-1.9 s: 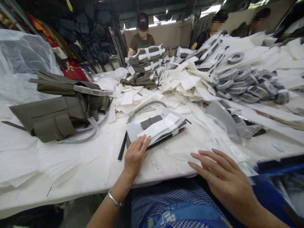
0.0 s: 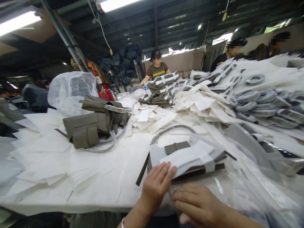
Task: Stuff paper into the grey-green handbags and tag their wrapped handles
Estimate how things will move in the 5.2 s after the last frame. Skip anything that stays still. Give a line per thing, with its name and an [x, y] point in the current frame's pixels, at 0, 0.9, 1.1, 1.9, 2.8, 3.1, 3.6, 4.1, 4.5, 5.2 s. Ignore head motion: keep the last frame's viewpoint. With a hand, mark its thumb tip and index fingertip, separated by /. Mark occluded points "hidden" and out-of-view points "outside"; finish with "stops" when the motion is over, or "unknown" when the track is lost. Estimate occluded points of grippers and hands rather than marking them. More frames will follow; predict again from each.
grey-green handbag with white wrapping: [183, 158] [178, 163] [179, 163] [183, 160] [184, 163] [184, 163] [184, 160] [185, 162] [187, 162] [188, 162]
translucent plastic strip: [173, 198] [177, 198] [177, 199] [171, 183] [176, 195] [178, 195] [177, 196] [176, 204] [177, 206] [177, 208]
left hand: [170, 178]/[175, 168] [172, 184]/[179, 178] [173, 184]/[179, 178] [172, 186]/[176, 178] [167, 184]/[173, 175] [167, 184]/[174, 176] [171, 185]/[174, 175] [178, 198]/[174, 175] [172, 187]/[175, 176] [171, 187]/[176, 177]
right hand: [181, 220]/[173, 206] [158, 137]/[158, 139] [155, 136]/[157, 134] [171, 180]/[168, 185] [170, 158]/[165, 151] [162, 156]/[162, 157] [175, 194]/[167, 164] [181, 187]/[168, 164] [179, 186]/[167, 164] [184, 218]/[174, 215]

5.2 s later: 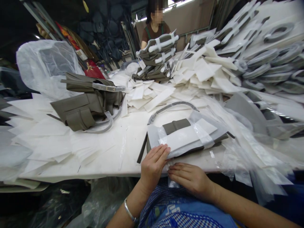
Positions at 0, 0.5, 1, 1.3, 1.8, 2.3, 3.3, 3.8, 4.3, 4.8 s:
grey-green handbag with white wrapping: [183, 135] [183, 136] [179, 135] [178, 134] [179, 137] [177, 136] [179, 137] [177, 137] [174, 140] [174, 137]
translucent plastic strip: [171, 172] [176, 182] [166, 149] [167, 149] [167, 148] [166, 147] [168, 148] [166, 147] [164, 149] [162, 144]
left hand: [166, 157]/[171, 149] [166, 156]/[171, 148] [161, 155]/[166, 151] stops
right hand: [176, 179]/[168, 178] [185, 190]/[173, 191] [166, 140]/[164, 142] [164, 142]/[167, 142] [179, 132]/[175, 130] unknown

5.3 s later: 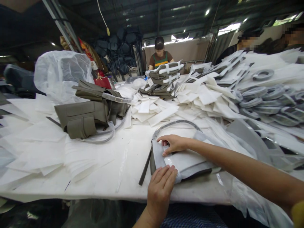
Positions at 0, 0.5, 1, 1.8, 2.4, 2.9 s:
translucent plastic strip: [172, 165] [172, 169] [172, 168] [173, 171] [173, 172] [170, 168]
left hand: [170, 179]/[177, 171] [165, 182]/[171, 170] [161, 166]/[162, 159] [170, 171]/[166, 168] [170, 170]/[167, 164] [162, 159]/[163, 155]
right hand: [164, 156]/[158, 143] [201, 141]/[196, 139] [223, 152]/[219, 147] [209, 151]/[210, 147] [212, 154]/[210, 145] [213, 161]/[206, 150]

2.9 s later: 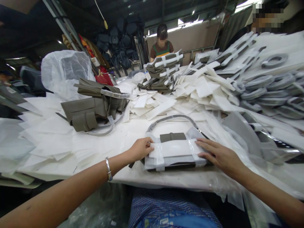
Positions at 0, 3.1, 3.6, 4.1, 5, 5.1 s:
grey-green handbag with white wrapping: [175, 151] [162, 133] stops
hang tag with white string: hidden outside outside outside [222, 133] [213, 134]
right hand: [200, 153]/[195, 142] outside outside outside [208, 143]/[205, 122] [202, 144]/[197, 135]

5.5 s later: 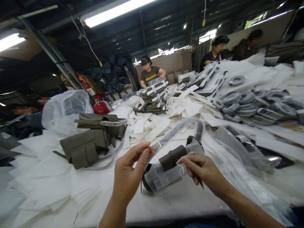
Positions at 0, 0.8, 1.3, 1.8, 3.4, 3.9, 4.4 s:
hang tag with white string: [194, 172] [163, 161] [154, 172] [141, 165] hidden hidden hidden
left hand: [147, 151]/[148, 142] [143, 146]/[147, 140] [138, 155]/[138, 144] [142, 163]/[142, 149] unknown
right hand: [182, 159]/[179, 165] [164, 165]/[161, 151] [153, 171]/[149, 170] [147, 159]/[134, 142] [240, 139]/[234, 138] [260, 110]/[263, 107] [255, 125]/[250, 125]

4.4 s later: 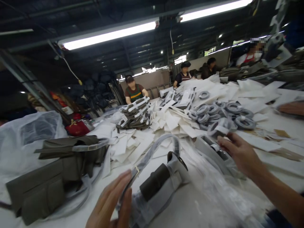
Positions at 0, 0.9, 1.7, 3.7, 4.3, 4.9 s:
grey-green handbag with white wrapping: [159, 188] [149, 198] hidden [149, 192] [150, 192] [146, 198]
coiled wrapped strap: [219, 130] [151, 165] hidden [136, 168] [133, 166] [136, 163]
brown cardboard strip: hidden hidden hidden [186, 157] [188, 159] [155, 187]
left hand: [128, 195]/[130, 178] [143, 160]/[146, 166] unknown
right hand: [218, 137]/[216, 136] [141, 177]/[142, 171] [248, 147]/[242, 146] [196, 161]/[198, 162] [194, 166]/[192, 168] [149, 184]/[151, 183]

